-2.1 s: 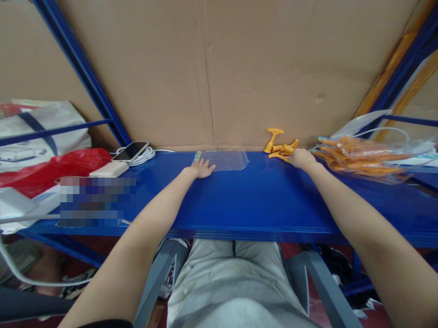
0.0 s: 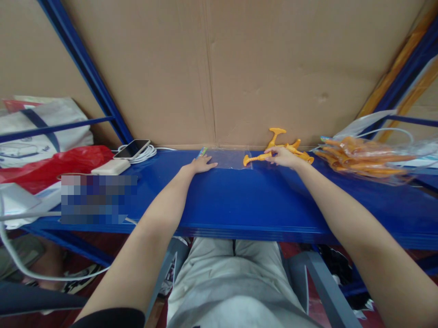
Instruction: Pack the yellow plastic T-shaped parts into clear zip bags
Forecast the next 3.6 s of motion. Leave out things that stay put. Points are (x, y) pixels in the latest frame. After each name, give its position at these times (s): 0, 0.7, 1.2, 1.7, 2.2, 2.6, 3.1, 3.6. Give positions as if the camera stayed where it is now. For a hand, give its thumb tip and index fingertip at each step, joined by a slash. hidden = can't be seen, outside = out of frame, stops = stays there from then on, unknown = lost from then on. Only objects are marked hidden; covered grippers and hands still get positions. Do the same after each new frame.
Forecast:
clear zip bag: (224, 159) (231, 160) (239, 161) stops
yellow T-shaped part: (259, 159) (250, 162) (252, 161) (245, 164) (236, 164) (234, 165) (230, 165) (227, 167)
left hand: (217, 163)/(211, 157) (221, 165)/(217, 158) (229, 168)/(224, 160) (228, 157)/(227, 158) (222, 149)/(227, 154) stops
right hand: (265, 158)/(262, 153) (255, 162)/(255, 158) (257, 161)/(257, 161) (254, 169)/(256, 168) (243, 168)/(245, 166) (244, 169)/(242, 163) (238, 170)/(236, 165) (239, 162)/(236, 163)

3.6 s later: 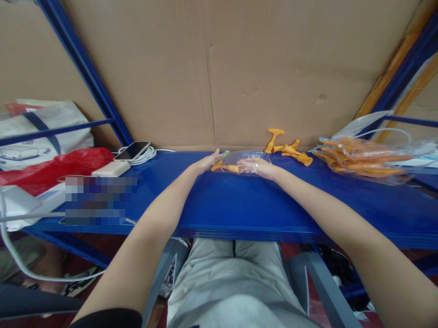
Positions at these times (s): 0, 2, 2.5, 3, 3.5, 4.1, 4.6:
clear zip bag: (241, 163) (231, 159) (230, 159) (231, 159) (232, 160) (236, 162) (240, 165)
yellow T-shaped part: (227, 168) (220, 162) (220, 162) (220, 162) (222, 162) (224, 164) (228, 167)
yellow T-shaped part: (300, 158) (286, 156) (288, 151) (263, 150) (264, 153) (253, 161) (248, 160)
left hand: (220, 149)/(228, 154) (209, 159)/(210, 158) (209, 159)/(211, 158) (210, 159)/(212, 159) (211, 160)/(212, 158) (213, 161)/(216, 159) (216, 164)/(219, 161)
right hand: (238, 163)/(235, 164) (283, 161)/(279, 158) (286, 145)/(286, 145) (268, 149)/(266, 142) (268, 152)/(265, 146) (260, 164)/(258, 161) (252, 164)/(253, 163)

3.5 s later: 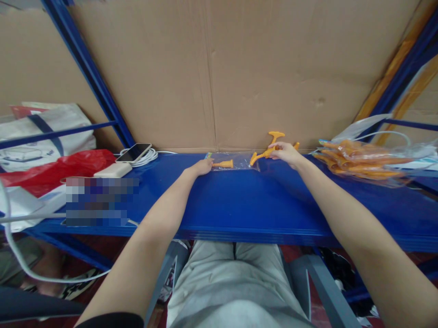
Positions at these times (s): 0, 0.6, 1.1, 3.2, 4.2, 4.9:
clear zip bag: (233, 162) (237, 164) (241, 167) (239, 167) (233, 161) (233, 161)
yellow T-shaped part: (222, 164) (225, 166) (229, 169) (232, 171) (222, 166) (222, 167)
yellow T-shaped part: (265, 155) (254, 163) (249, 162) (237, 162) (222, 158) (222, 158)
left hand: (212, 162)/(213, 160) (214, 163)/(217, 161) (217, 166)/(220, 163) (221, 166)/(226, 166) (210, 164)/(212, 165) (210, 164)/(211, 168)
right hand: (269, 154)/(266, 148) (260, 166)/(259, 163) (253, 166)/(253, 165) (254, 170)/(249, 170) (284, 162)/(285, 160) (278, 161)/(278, 156)

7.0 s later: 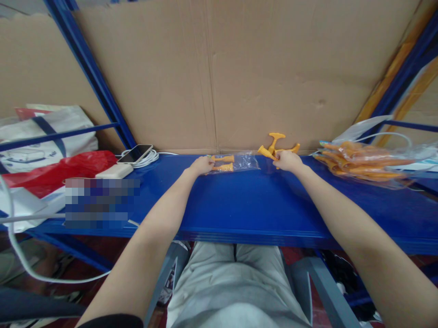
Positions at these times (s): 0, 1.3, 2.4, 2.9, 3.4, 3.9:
clear zip bag: (234, 163) (237, 170) stops
yellow T-shaped part: (222, 169) (224, 176) (228, 180) (229, 180) (228, 180) (225, 178)
yellow T-shaped part: (224, 159) (230, 165) (235, 170) (235, 171) (234, 172) (229, 170)
yellow T-shaped part: (270, 155) (252, 162) (248, 167) (247, 167) (241, 168) (238, 165)
left hand: (211, 166)/(213, 169) (222, 162)/(223, 166) (226, 159)/(231, 158) (225, 158)/(228, 158) (225, 157)/(228, 158) (221, 157)/(223, 159)
right hand: (275, 162)/(275, 160) (261, 165)/(260, 164) (258, 169)/(256, 170) (257, 171)/(254, 174) (252, 169)/(247, 169) (248, 168)/(252, 168)

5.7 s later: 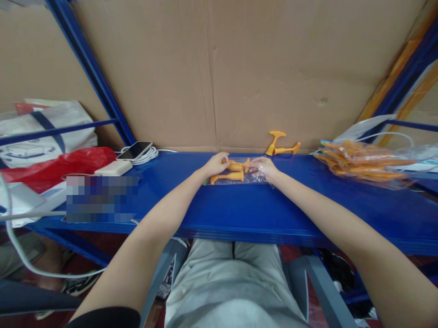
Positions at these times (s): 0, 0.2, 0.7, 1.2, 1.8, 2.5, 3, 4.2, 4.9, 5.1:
clear zip bag: (238, 171) (238, 171) (237, 171) (234, 169) (234, 167) (228, 165) (227, 164) (234, 165) stops
yellow T-shaped part: (227, 177) (226, 176) (225, 178) (227, 175) (227, 173) (221, 171) stops
yellow T-shaped part: (239, 164) (238, 164) (239, 165) (239, 163) (236, 163) (230, 160) stops
yellow T-shaped part: (274, 141) (274, 141) (274, 141) (274, 141) (274, 141) (272, 145) (273, 152) (251, 161) (244, 166) (243, 166)
left hand: (228, 164)/(227, 164) (229, 163)/(227, 165) (230, 163)/(227, 166) (234, 165)/(229, 168) (230, 165)/(226, 169) (221, 161)/(222, 164) (221, 161)/(223, 162) (219, 153)/(218, 152) (213, 154)/(210, 155) (214, 154)/(212, 156)
right hand: (247, 166)/(250, 162) (246, 166)/(247, 164) (239, 175)/(237, 173) (239, 175)/(234, 170) (248, 163)/(247, 160) (269, 143)/(272, 131) (279, 148)/(278, 147) (252, 165)/(261, 162) (252, 170)/(252, 172) (252, 170)/(249, 173)

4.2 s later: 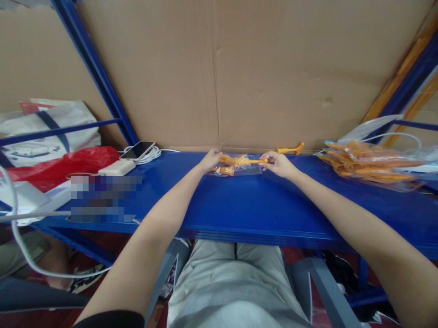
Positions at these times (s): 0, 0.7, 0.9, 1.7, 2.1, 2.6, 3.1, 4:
yellow T-shaped part: (224, 170) (224, 171) (224, 171) (227, 173) (229, 172) (235, 173) (239, 173) (234, 174)
yellow T-shaped part: (232, 160) (231, 160) (232, 161) (233, 162) (234, 161) (238, 162) stops
yellow T-shaped part: (255, 161) (247, 166) (246, 166) (250, 163) (252, 166) (254, 167) (253, 168) (248, 167)
left hand: (221, 153)/(221, 152) (216, 154)/(213, 154) (216, 154)/(214, 155) (219, 156)/(219, 159) (220, 156)/(222, 159) (230, 158)/(231, 160) (235, 164)/(239, 165) (228, 154)/(231, 157)
right hand: (256, 165)/(264, 162) (255, 170)/(255, 172) (255, 171)/(251, 173) (258, 161)/(263, 159) (255, 168)/(260, 164) (259, 166)/(262, 164) (260, 166)/(261, 166) (254, 166)/(258, 173)

